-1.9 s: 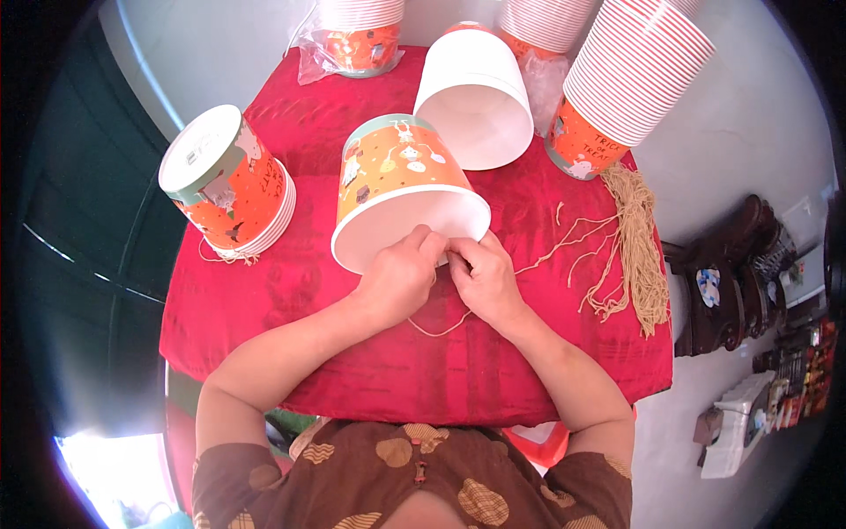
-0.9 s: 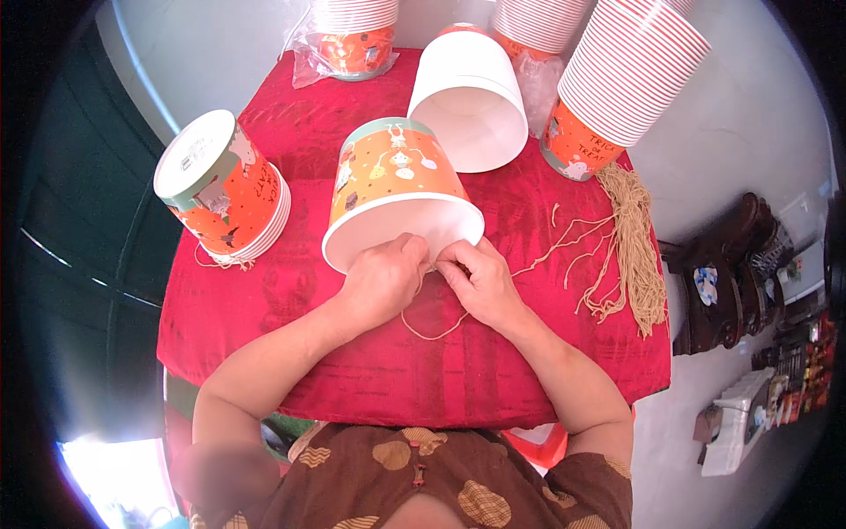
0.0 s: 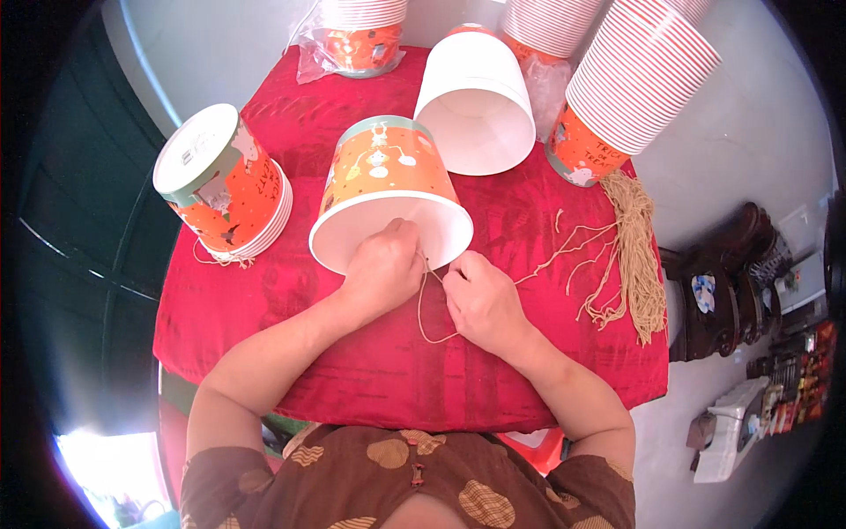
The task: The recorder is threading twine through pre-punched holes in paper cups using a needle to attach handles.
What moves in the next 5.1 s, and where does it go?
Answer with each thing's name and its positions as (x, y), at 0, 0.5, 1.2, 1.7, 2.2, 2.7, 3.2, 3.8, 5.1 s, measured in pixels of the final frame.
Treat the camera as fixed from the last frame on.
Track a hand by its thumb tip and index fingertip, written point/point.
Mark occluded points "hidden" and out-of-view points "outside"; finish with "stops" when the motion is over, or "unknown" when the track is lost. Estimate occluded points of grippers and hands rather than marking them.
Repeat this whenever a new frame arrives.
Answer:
orange printed paper bucket: (390, 194) (393, 192) (382, 206) (386, 205) (385, 201) (379, 203) (375, 203) (387, 211) (391, 211)
strand of twine: (426, 336) (431, 330) (436, 329) (438, 330) (441, 328) (458, 312) (474, 302) (446, 267) (440, 295)
left hand: (412, 250)/(408, 248) (420, 258)/(415, 262) (424, 258)/(416, 265) (424, 260)/(418, 263) (424, 269)/(423, 263) (425, 264)/(421, 261) (424, 259)/(418, 258) (433, 269)/(432, 268) (433, 260)/(431, 271)
right hand: (452, 291)/(457, 290) (453, 287)/(459, 286) (451, 282)/(453, 279) (452, 279)/(452, 276) (442, 281)/(451, 277) (465, 275)/(470, 274) (495, 259)/(494, 254) (450, 275)/(450, 252) (451, 281)/(463, 273)

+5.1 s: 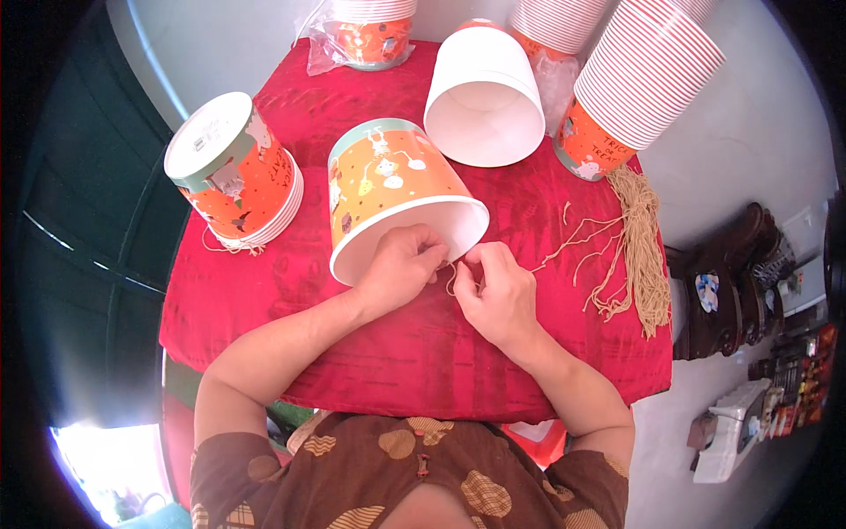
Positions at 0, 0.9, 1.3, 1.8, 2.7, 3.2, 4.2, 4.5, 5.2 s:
orange printed paper bucket: (402, 200) (402, 199) (401, 199) (402, 198) (395, 191) (400, 192) (405, 191) (407, 190) (418, 186)
strand of twine: (449, 283) (444, 263) stops
left hand: (443, 249)/(440, 259) (441, 246)/(439, 258) (440, 243)/(437, 249) (444, 238)/(440, 255) (426, 260)/(428, 251) (429, 263)/(428, 259) (432, 258)/(427, 254) (427, 260)/(427, 254) (439, 264)/(439, 255)
right hand: (461, 270)/(472, 262) (451, 263)/(458, 255) (445, 259)/(454, 255) (451, 254)/(456, 255) (448, 257)/(456, 260) (448, 259)/(455, 254) (449, 258)/(449, 256) (451, 256)/(450, 255) (453, 252)/(452, 254)

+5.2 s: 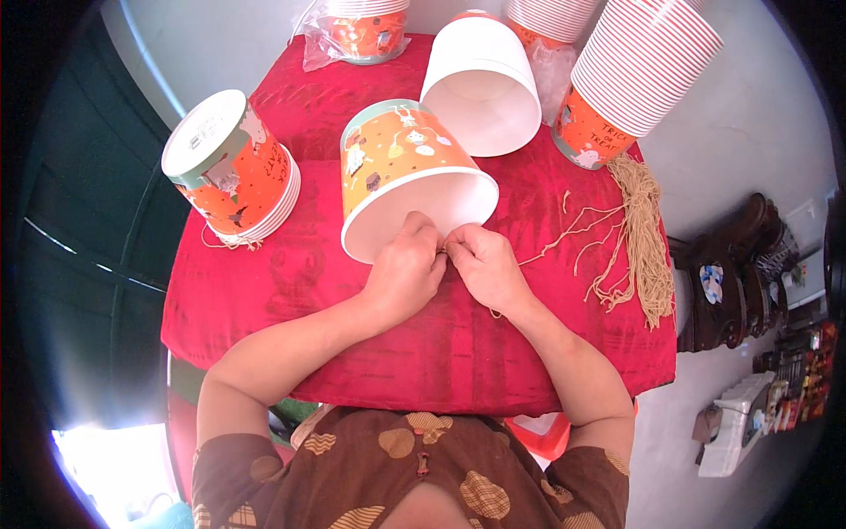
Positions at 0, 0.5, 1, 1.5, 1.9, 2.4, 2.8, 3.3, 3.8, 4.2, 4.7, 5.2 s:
orange printed paper bucket: (414, 177) (411, 177) (409, 177) (410, 177) (408, 177) (409, 177) (403, 178) (400, 176) (397, 176) (398, 175) (399, 170) (415, 186)
strand of twine: (443, 250) (443, 247) (439, 248) (442, 246) (440, 247) (441, 246) (442, 248) (445, 250) (442, 252) (441, 251) (443, 250) (485, 291)
left hand: (437, 255)/(436, 246) (435, 252)/(433, 247) (424, 251)/(426, 241) (434, 252)/(428, 246) (425, 247)/(424, 246) (429, 249)/(427, 244) (427, 243)/(424, 242) (422, 239)/(418, 242) (420, 237)/(415, 240) (418, 234)/(415, 238) (423, 233)/(417, 235) (454, 273)/(446, 262)
right hand: (451, 243)/(450, 245) (452, 242)/(450, 242) (451, 244)/(452, 244) (450, 243)/(451, 245) (452, 243)/(453, 244) (451, 243)/(453, 245) (452, 249)/(458, 250) (458, 260)/(456, 251) (455, 269)/(456, 260) (454, 268)/(455, 260) (460, 261)/(459, 255) (488, 211)/(492, 215)

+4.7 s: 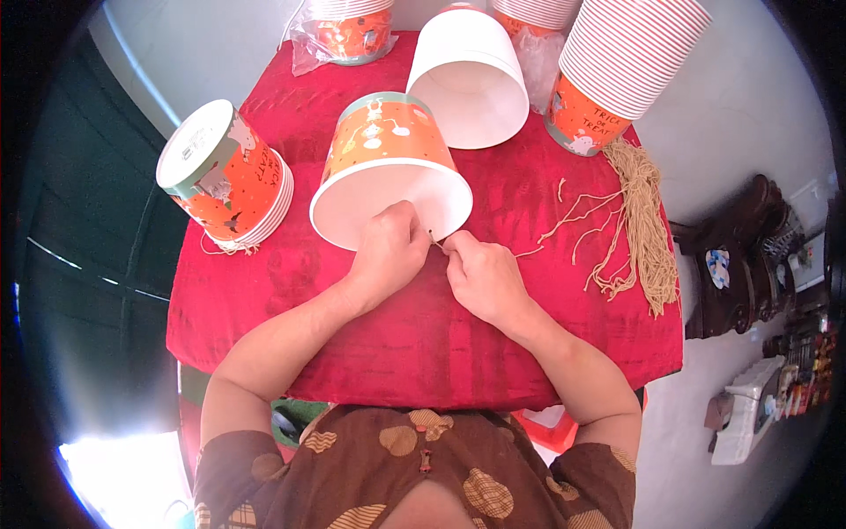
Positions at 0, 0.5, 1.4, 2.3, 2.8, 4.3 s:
orange printed paper bucket: (389, 168) (405, 183) (440, 168) (354, 124) (366, 140) (387, 156)
strand of twine: (438, 245) (480, 284) hidden (419, 223) (395, 239) (405, 246)
left hand: (416, 229)/(410, 231) (447, 268)/(439, 257) (412, 236)/(371, 243) (370, 182)/(401, 183) (382, 199)/(404, 225) (393, 214)/(413, 235)
right hand: (455, 255)/(453, 249) (480, 203)/(483, 207) (530, 207)/(525, 174) (448, 254)/(447, 241) (486, 218)/(474, 199) (474, 231)/(465, 235)

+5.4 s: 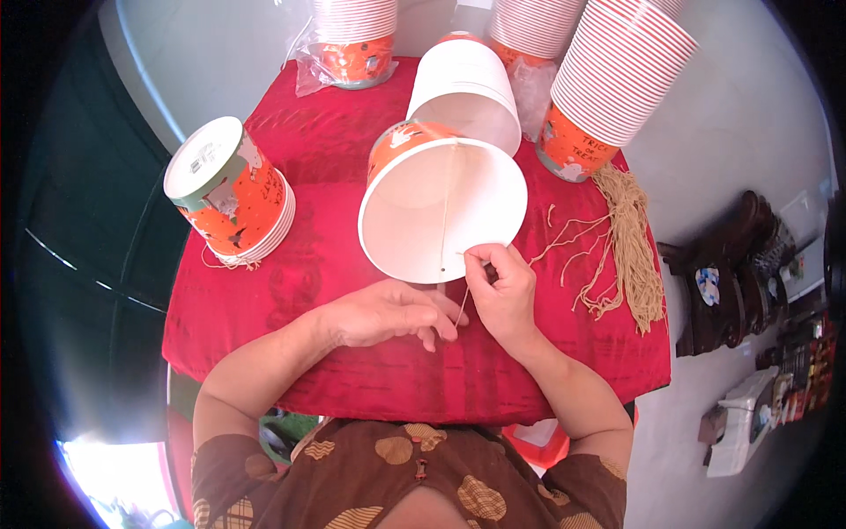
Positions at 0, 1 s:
orange printed paper bucket: (440, 202) (400, 209)
strand of twine: (442, 264) (393, 232)
left hand: (434, 320)/(451, 325) (419, 284)/(425, 273)
right hand: (470, 257)/(471, 255) (440, 280)/(443, 274)

